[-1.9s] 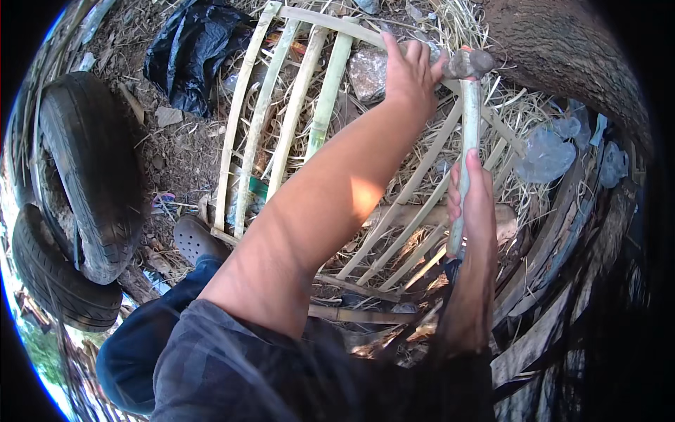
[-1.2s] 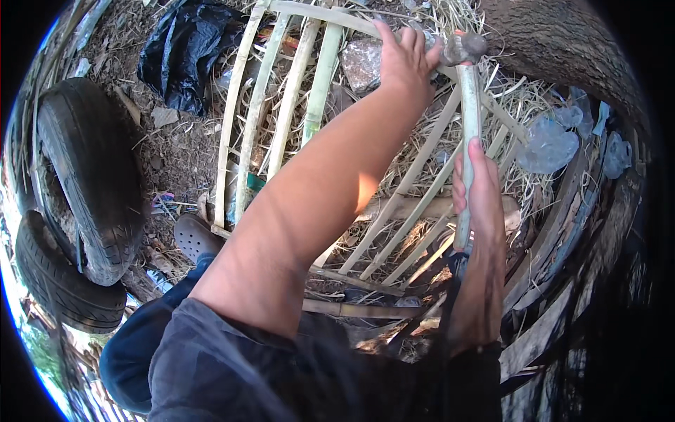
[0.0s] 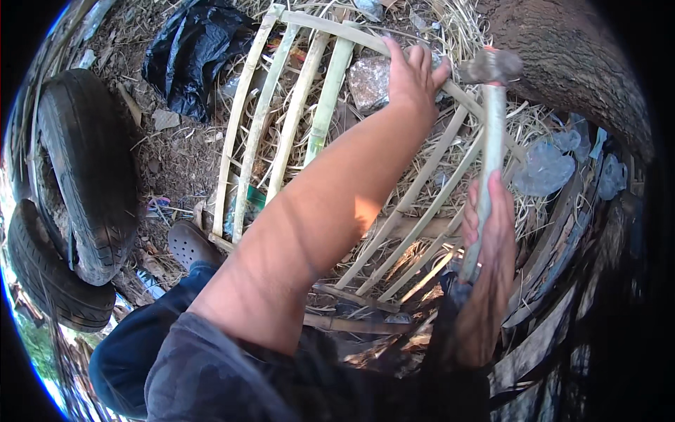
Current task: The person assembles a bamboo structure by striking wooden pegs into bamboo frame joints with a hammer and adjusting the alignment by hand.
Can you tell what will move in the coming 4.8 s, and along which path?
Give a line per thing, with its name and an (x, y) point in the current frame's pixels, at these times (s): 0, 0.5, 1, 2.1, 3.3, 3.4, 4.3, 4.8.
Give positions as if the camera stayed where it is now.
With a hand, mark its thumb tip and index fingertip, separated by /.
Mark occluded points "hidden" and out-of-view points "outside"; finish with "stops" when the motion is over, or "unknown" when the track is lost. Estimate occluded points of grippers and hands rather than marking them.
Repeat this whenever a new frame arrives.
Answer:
hammer with pale handle: (493, 148) (513, 155) (487, 144) (503, 142) (495, 152) (488, 147) (461, 135) (468, 132)
left hand: (433, 102)/(441, 56) (434, 99)/(440, 53) (433, 100)/(437, 55) (434, 100)/(437, 54) (422, 108)/(396, 42) (422, 107)/(396, 41) (425, 113)/(400, 44) (420, 104)/(395, 38)
right hand: (497, 167)/(473, 199) (512, 166)/(485, 196) (488, 157)/(470, 193) (488, 156)/(470, 188) (489, 172)/(455, 199) (488, 167)/(454, 193) (462, 148)/(443, 180) (471, 143)/(450, 173)

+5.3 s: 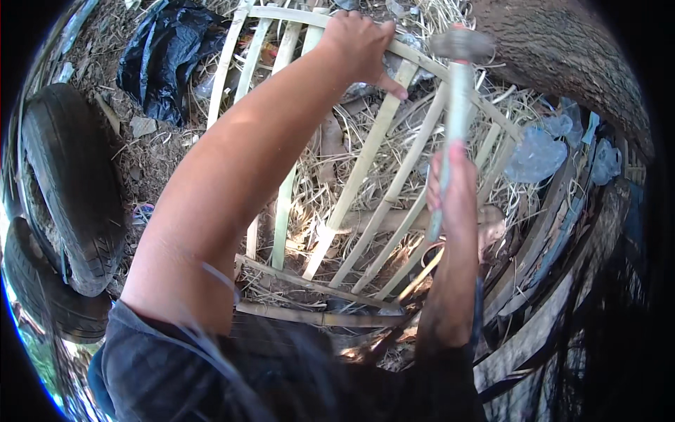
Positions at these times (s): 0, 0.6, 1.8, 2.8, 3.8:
hammer with pale handle: (457, 121) (490, 185) (509, 407) (317, 320) (351, 306)
slatted bamboo frame: (343, 169) (340, 166) outside outside (369, 342)
left hand: (399, 101)/(374, 34) (407, 92)/(379, 36) outside outside (363, 326)/(385, 340)
right hand: (461, 138)/(433, 172) (494, 210)/(458, 238) (484, 418)/(478, 414) (333, 339)/(338, 332) (351, 320)/(354, 311)

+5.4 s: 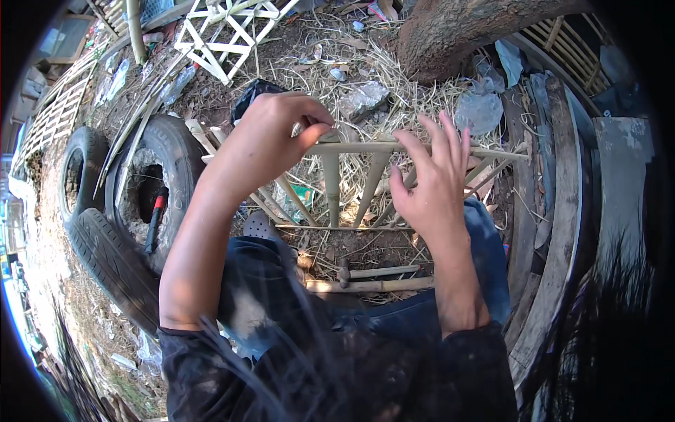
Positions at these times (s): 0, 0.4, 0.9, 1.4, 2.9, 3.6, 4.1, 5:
slatted bamboo frame: (343, 181) (352, 184) (347, 178) (352, 168) stops
left hand: (321, 126)/(322, 119) (340, 152)/(339, 127) (318, 143)/(325, 114) (318, 118)/(330, 92) (303, 110)/(319, 81) (305, 106)/(325, 78) (302, 112)/(327, 79) (314, 109)/(329, 83)
right hand: (402, 166)/(405, 133) (393, 162)/(403, 134) (394, 140)/(402, 120) (400, 164)/(410, 138) (414, 233)/(420, 223) (415, 235)/(421, 225) (415, 239)/(421, 230) (408, 224)/(411, 215)

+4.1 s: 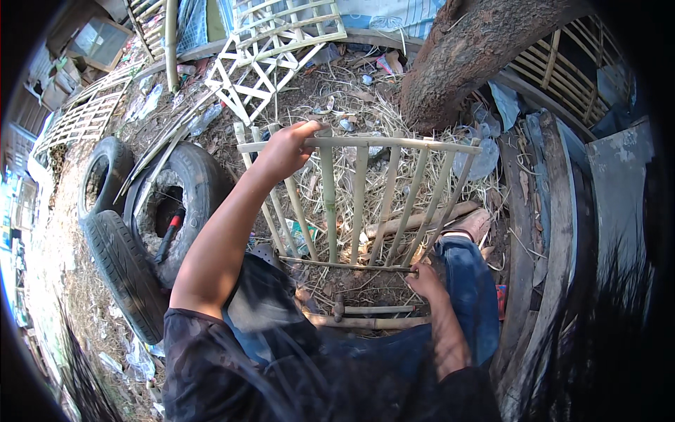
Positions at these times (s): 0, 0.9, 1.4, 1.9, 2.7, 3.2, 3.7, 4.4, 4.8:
slatted bamboo frame: (348, 204) (346, 206) (339, 204) (349, 189) (365, 223) stops
left hand: (304, 154)/(324, 127) (313, 152)/(325, 130) (314, 153)/(326, 133) (335, 125)/(344, 110) (365, 160)/(373, 151) (360, 161)/(371, 145) (302, 184)/(324, 158) (263, 290)/(262, 255) (264, 299)/(266, 261)
right hand: (407, 279)/(414, 271) (397, 260)/(400, 252) (349, 154)/(347, 131) (415, 205)/(420, 190) (374, 191)/(377, 183) (373, 197)/(377, 190) (385, 231)/(391, 222) (336, 241)/(356, 231) (350, 230)/(353, 236)

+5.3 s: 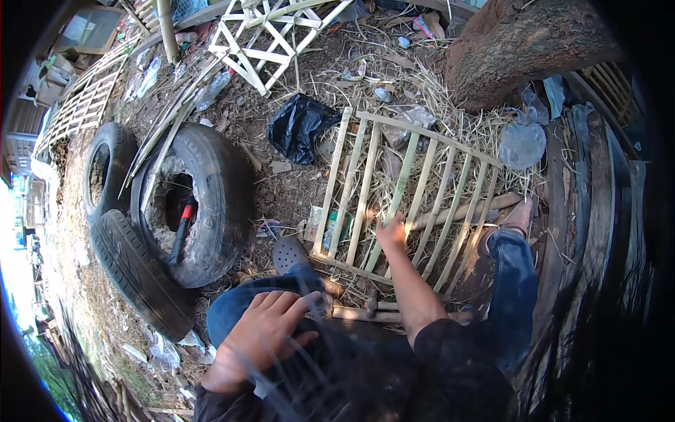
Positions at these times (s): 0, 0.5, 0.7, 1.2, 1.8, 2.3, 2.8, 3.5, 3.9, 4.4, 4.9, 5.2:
hammer with pale handle: (391, 307) (391, 307) (391, 307) (391, 307) (391, 307) (391, 307) (391, 307) (391, 307) (408, 306) (407, 309) (413, 284) (396, 267)
left hand: (315, 336)/(314, 296) (259, 248)/(259, 250) (276, 235)/(275, 232) (272, 234)/(270, 232) (257, 239)/(255, 241) (251, 286)/(248, 287) (248, 295)/(246, 296) (241, 301)/(238, 302) (224, 300)/(221, 301) (254, 311)/(246, 308) (350, 339)/(351, 332) (329, 356)/(330, 349)
right hand: (380, 225)/(399, 213) (402, 251)/(412, 230) (418, 261)/(427, 240) (402, 274)/(410, 258) (403, 306)/(408, 296) (394, 310)/(397, 301) (398, 314)/(398, 304) (393, 306)/(393, 302) (391, 310)/(389, 299) (386, 306)/(386, 298) (380, 280)/(386, 278) (378, 266)/(386, 262)

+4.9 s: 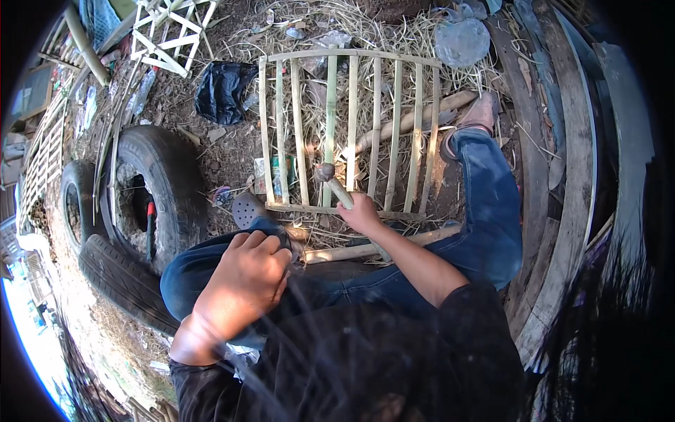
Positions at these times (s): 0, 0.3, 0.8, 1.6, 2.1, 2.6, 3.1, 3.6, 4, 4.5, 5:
hammer with pale handle: (348, 203) (333, 191) (323, 154) (321, 157) (321, 156) (323, 157) (320, 156) (325, 158) (328, 179) (278, 245) (281, 279)
left hand: (283, 277)/(280, 269) (264, 300)/(262, 292) (251, 310)/(249, 297) (254, 310)/(258, 288) (253, 309)/(260, 288) (254, 305)/(255, 290) unknown
right hand: (335, 212)/(342, 208) (332, 200)/(340, 193) (329, 167)/(333, 162) (328, 169)/(333, 165) (328, 169)/(332, 164) (328, 169)/(333, 165) (328, 171)/(332, 165) (328, 172)/(336, 166) (334, 191)/(341, 182) (284, 268)/(291, 249) (281, 298)/(272, 281)

